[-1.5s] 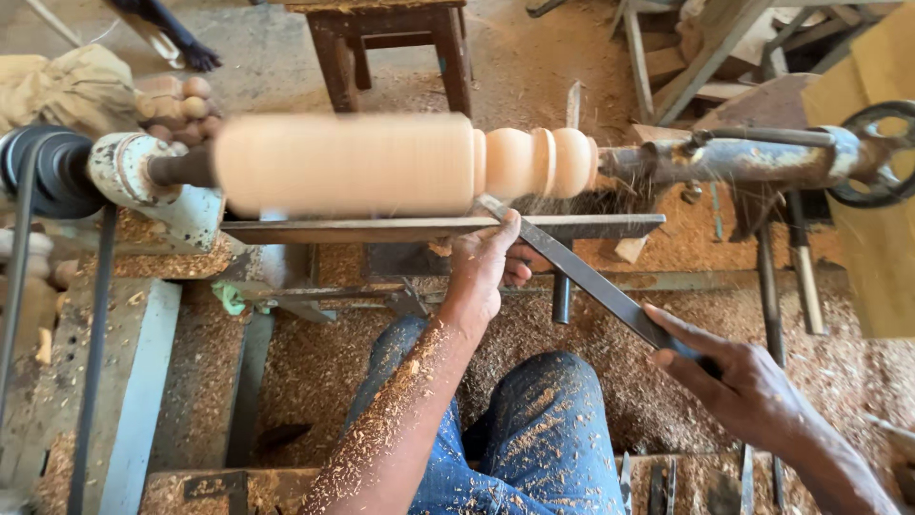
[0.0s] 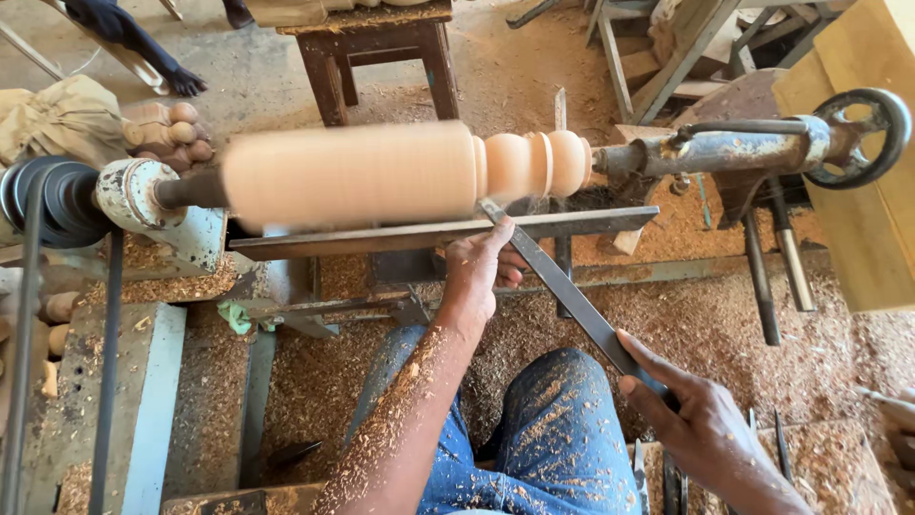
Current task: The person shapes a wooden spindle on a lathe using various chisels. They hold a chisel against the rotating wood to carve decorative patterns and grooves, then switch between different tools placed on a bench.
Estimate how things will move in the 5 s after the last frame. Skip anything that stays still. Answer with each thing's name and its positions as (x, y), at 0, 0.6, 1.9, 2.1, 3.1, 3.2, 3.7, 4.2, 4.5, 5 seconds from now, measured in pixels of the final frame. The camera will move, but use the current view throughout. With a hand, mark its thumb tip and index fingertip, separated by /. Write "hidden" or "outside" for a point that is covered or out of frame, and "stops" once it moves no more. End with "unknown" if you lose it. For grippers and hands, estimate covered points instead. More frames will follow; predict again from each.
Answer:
long flat steel chisel: (578, 305) (552, 330) (559, 336) (576, 314) (599, 282) (592, 290) (571, 315) (515, 349) (499, 367) (551, 336)
left hand: (508, 221)/(516, 239) (502, 221)/(505, 245) (508, 223)/(507, 245) (512, 219)/(515, 241) (517, 214)/(528, 232) (518, 216)/(529, 235) (513, 222)/(515, 239) (499, 228)/(494, 244) (495, 227)/(489, 242) (505, 223)/(505, 239)
right hand: (621, 381)/(631, 332) (565, 419)/(586, 366) (577, 433)/(589, 365) (616, 407)/(622, 355) (660, 350)/(650, 305) (646, 363)/(646, 323) (602, 401)/(616, 355) (505, 450)/(533, 383) (482, 456)/(516, 390) (569, 434)/(579, 374)

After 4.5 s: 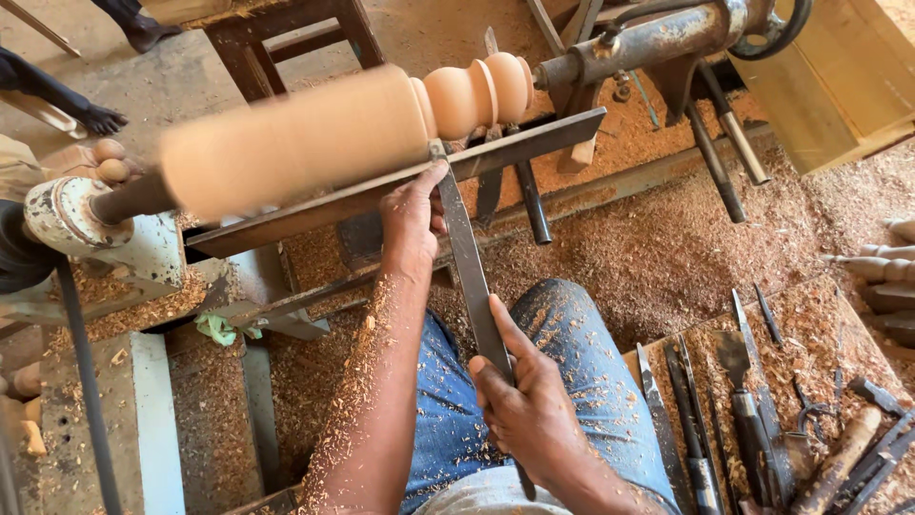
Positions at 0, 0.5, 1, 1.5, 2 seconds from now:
long flat steel chisel: (475, 292) (517, 251) (552, 184) (551, 200) (556, 172)
left hand: (442, 163)/(440, 181) (450, 157)/(454, 174) (461, 140)/(473, 162) (473, 145)/(497, 168) (462, 140)/(484, 165)
right hand: (473, 367)/(494, 305) (550, 331)/(550, 279) (616, 230)/(610, 189) (646, 238)/(612, 239) (624, 209)/(607, 172)

